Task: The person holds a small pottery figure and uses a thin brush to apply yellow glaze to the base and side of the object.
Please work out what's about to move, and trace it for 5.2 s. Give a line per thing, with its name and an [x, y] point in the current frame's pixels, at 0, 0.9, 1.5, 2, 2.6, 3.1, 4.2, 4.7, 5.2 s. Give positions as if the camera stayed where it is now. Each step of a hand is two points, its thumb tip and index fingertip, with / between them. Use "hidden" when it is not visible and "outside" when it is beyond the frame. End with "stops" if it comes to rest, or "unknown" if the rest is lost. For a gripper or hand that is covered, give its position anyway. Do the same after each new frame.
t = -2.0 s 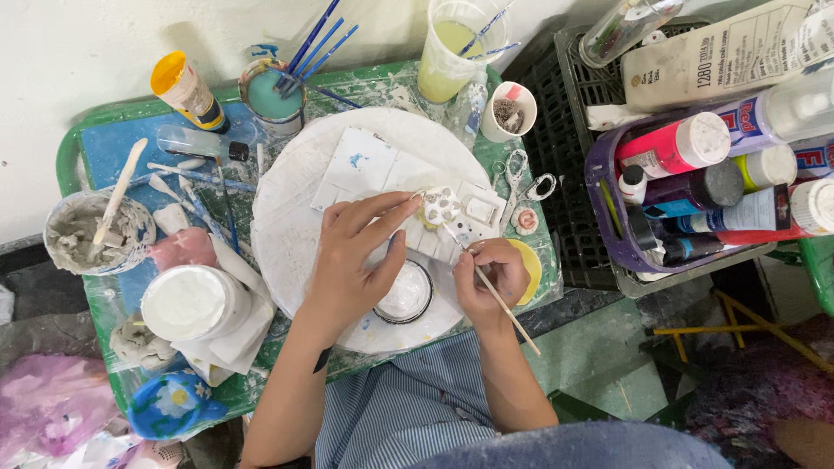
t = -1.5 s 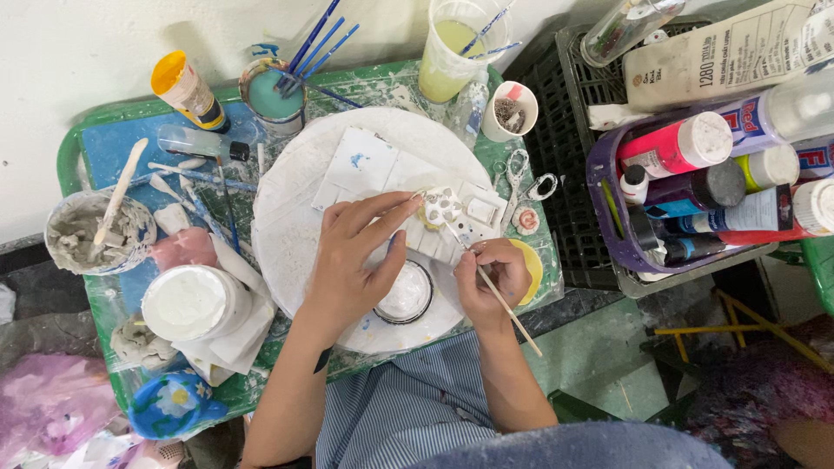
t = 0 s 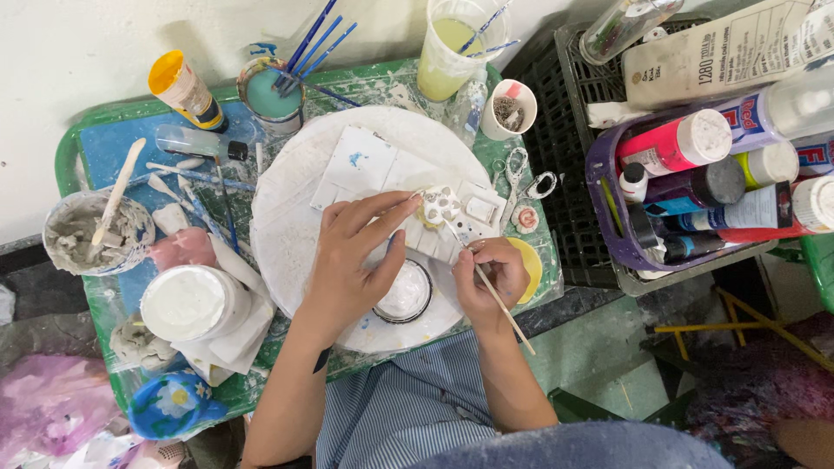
thin wooden paintbrush: [491, 288] [493, 292] [519, 296] [531, 255] [532, 258] [534, 258] [470, 265] [487, 291] [495, 296]
small yellow and white pottery figure: [438, 206] [439, 208] [441, 214] [442, 215] [442, 214] [444, 215] [440, 221] [432, 241] [434, 253]
left hand: [402, 240]/[417, 201] [403, 240]/[415, 202] [403, 242]/[418, 204] [405, 240]/[418, 203] [405, 240]/[417, 201] [405, 241]/[417, 201] [411, 275]/[423, 194] [423, 283]/[425, 198] [423, 284]/[430, 214]
right hand: [463, 251]/[481, 255] [466, 254]/[483, 259] [482, 265]/[491, 261] [497, 242]/[504, 241] [495, 238]/[504, 237] [501, 237]/[509, 237] [427, 248]/[472, 236] [443, 256]/[483, 255] [452, 264]/[483, 262]

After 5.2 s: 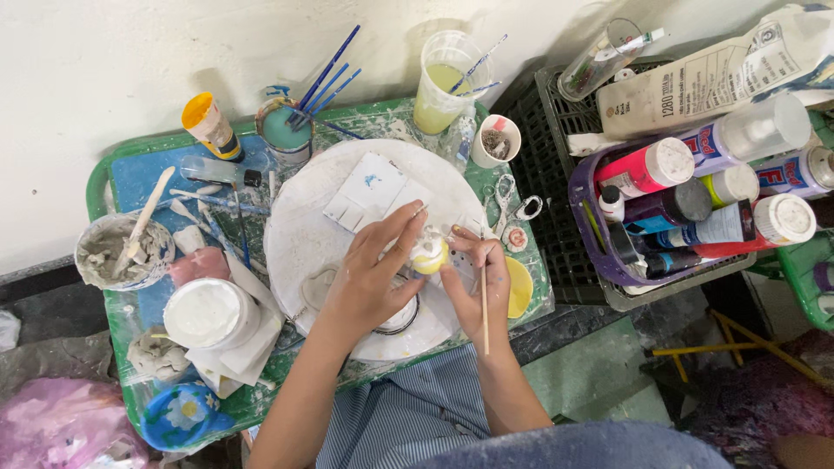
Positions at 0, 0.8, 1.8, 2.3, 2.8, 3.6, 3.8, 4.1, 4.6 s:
thin wooden paintbrush: [483, 293] [498, 319] [444, 264] [428, 287] [428, 302] [390, 345] [216, 356] [187, 352] [452, 276]
small yellow and white pottery figure: [427, 251] [352, 239] [330, 288] [332, 286] [332, 287] [323, 279] [346, 281] [339, 286] [309, 288]
left hand: [419, 281]/[423, 216] [358, 267]/[326, 221] [343, 309]/[294, 271] [343, 308]/[300, 274] [343, 307]/[302, 277] [342, 313]/[300, 277] [352, 308]/[315, 260] [357, 313]/[312, 260] [328, 306]/[278, 272]
right hand: [444, 267]/[471, 263] [464, 271]/[439, 266] [420, 266]/[417, 265] [388, 289]/[393, 280] [381, 294]/[386, 288] [319, 324]/[314, 310] [197, 355]/[206, 337] [172, 354]/[181, 338] [419, 276]/[416, 277]

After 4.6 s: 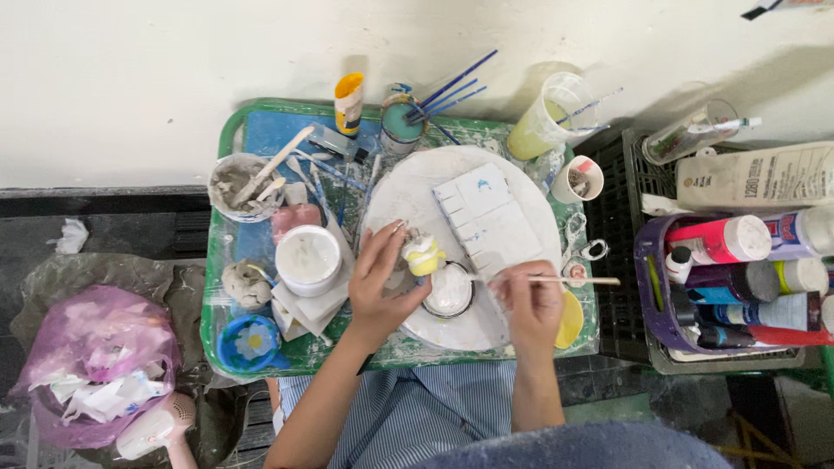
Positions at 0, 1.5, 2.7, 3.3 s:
thin wooden paintbrush: [543, 279] [516, 293] [515, 291] [523, 284]
left hand: [426, 275]/[403, 231] [430, 280]/[413, 244] stops
right hand: [511, 271]/[508, 271] [474, 275]/[479, 271] [475, 271]/[481, 270] [486, 270]/[491, 264]

